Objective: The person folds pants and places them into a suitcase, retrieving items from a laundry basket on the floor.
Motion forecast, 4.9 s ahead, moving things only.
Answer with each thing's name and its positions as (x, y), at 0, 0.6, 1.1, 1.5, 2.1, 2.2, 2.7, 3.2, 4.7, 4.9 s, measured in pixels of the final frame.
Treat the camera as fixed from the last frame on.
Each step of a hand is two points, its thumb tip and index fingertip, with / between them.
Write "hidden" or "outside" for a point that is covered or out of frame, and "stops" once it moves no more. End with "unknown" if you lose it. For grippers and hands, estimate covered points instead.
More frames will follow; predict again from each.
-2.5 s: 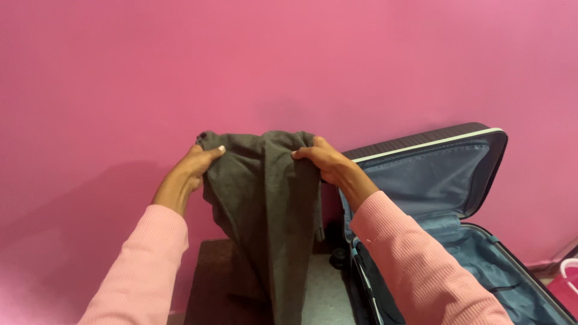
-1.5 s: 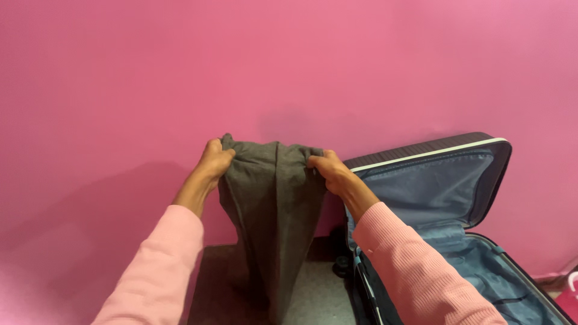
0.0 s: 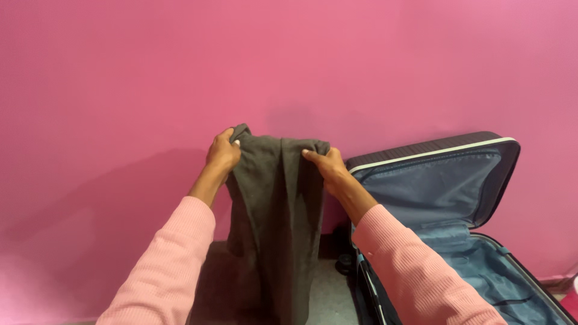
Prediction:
olive green pants: (275, 217) (289, 208) (285, 224) (284, 228) (265, 232) (261, 233) (265, 230) (284, 235) (263, 254) (272, 261)
left hand: (238, 145)/(232, 135) (254, 152)/(248, 144) (257, 157)/(252, 127) (264, 171)/(263, 147) (262, 165)/(264, 157) (261, 166)/(263, 159) (257, 165)/(258, 161) (262, 169)/(260, 164) (266, 186)/(258, 180) (281, 195)/(274, 188)
right hand: (304, 153)/(303, 152) (307, 158)/(308, 155) (313, 163)/(318, 161) (311, 165)/(312, 161) (304, 178)/(322, 149) (294, 182)/(299, 155) (298, 185)/(296, 165) (294, 185)/(293, 176) (277, 218)/(279, 222) (292, 226)/(294, 231)

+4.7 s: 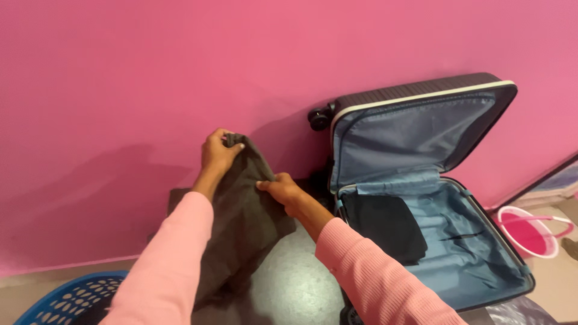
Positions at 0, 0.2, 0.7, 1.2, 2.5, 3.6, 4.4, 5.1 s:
olive green pants: (242, 221) (252, 228) (252, 240) (245, 243) (243, 242) (242, 242) (243, 245) (242, 247)
left hand: (242, 145)/(232, 137) (260, 155)/(251, 147) (239, 205)/(231, 198) (239, 241)/(224, 222) (249, 241)/(234, 223) (218, 225)/(199, 210) (228, 235)/(210, 220) (226, 228)/(208, 213)
right hand: (257, 181)/(259, 186) (275, 190)/(276, 194) (306, 209)/(311, 209) (313, 224)/(321, 215) (255, 247)/(260, 224) (265, 216)/(275, 197) (271, 231)/(281, 211) (271, 220)/(281, 201)

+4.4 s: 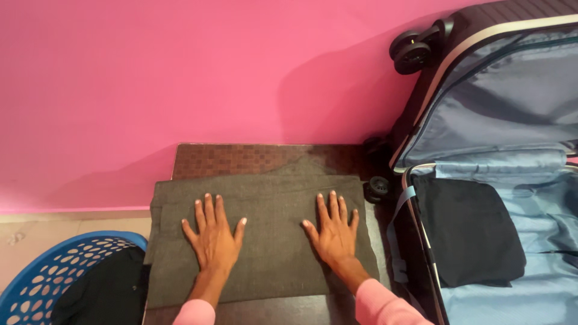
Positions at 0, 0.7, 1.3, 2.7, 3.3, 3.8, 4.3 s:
olive green pants: (264, 237) (261, 238) (262, 238) (263, 227) (276, 211) (282, 213) (286, 215)
left hand: (243, 220)/(219, 196) (241, 209)/(217, 186) (235, 223)/(213, 200) (186, 215)/(180, 213) (248, 187)/(214, 157) (294, 195)/(259, 169) (308, 201)/(275, 171)
right hand: (303, 221)/(319, 194) (305, 205)/(321, 179) (302, 231)/(316, 201) (247, 227)/(264, 192) (248, 211)/(251, 184) (313, 206)/(328, 181) (307, 216)/(310, 190)

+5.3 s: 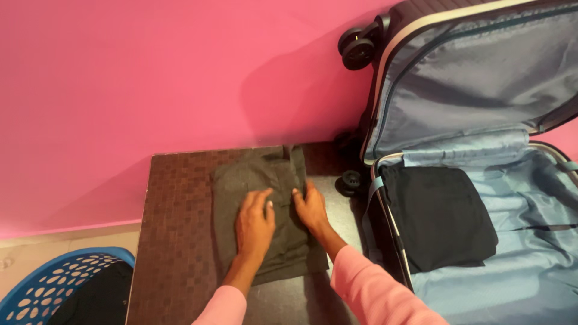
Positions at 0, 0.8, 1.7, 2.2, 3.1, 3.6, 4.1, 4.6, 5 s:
left hand: (272, 203)/(270, 189) (262, 222)/(251, 194) (248, 219)/(221, 204) (248, 205)/(221, 195) (228, 186)/(218, 184) (220, 187)/(211, 192) (252, 197)/(243, 174) (255, 199)/(241, 175) (252, 200)/(239, 175)
right hand: (294, 189)/(298, 184) (263, 221)/(271, 196) (273, 211)/(267, 186) (292, 194)/(316, 178) (291, 175)/(307, 165) (295, 173)/(302, 165) (253, 199)/(258, 175) (249, 207)/(265, 175) (266, 203)/(286, 171)

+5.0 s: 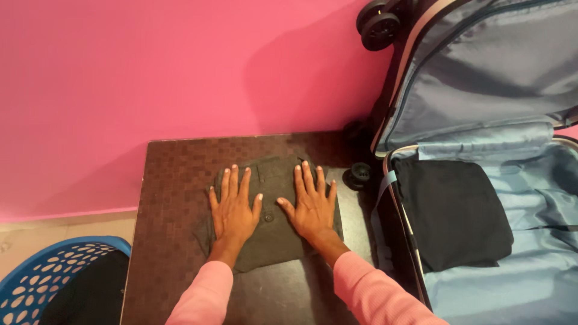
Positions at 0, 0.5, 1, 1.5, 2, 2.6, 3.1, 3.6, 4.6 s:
olive green pants: (269, 213) (261, 206) (260, 209) (260, 213) (264, 222) (264, 232) (262, 239) (286, 297) outside
left hand: (259, 195)/(245, 168) (249, 191)/(234, 166) (259, 218)/(240, 190) (228, 200)/(186, 189) (235, 203)/(213, 218) (228, 212)/(215, 197) (216, 194)/(202, 175) (214, 174)/(201, 143) (460, 184)/(434, 158)
right hand: (274, 200)/(296, 166) (274, 227)/(295, 189) (275, 226)/(293, 189) (299, 192)/(323, 167) (292, 199)/(318, 177) (293, 209)/(306, 176) (302, 190)/(312, 147) (339, 175)/(355, 117) (566, 188)/(572, 137)

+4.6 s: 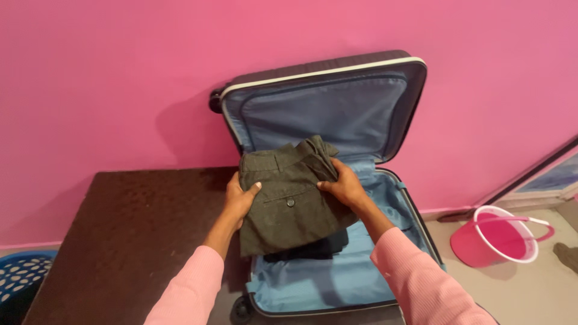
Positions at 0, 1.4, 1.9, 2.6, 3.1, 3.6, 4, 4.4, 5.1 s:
olive green pants: (290, 199) (307, 202) (308, 202) (309, 200) (312, 210) stops
left hand: (259, 183)/(253, 171) (284, 198)/(261, 180) (297, 202)/(280, 181) (300, 219)/(283, 198) (294, 220)/(280, 200) (258, 204)/(241, 186) (199, 208)/(181, 191) (140, 210)/(123, 193) (103, 208)/(82, 197)
right hand: (318, 185)/(328, 159) (323, 204)/(336, 186) (311, 201)/(321, 181) (304, 227)/(316, 201) (343, 216)/(357, 201) (323, 182)/(333, 171) (269, 167)/(280, 157) (212, 173)/(225, 164) (161, 170)/(174, 160)

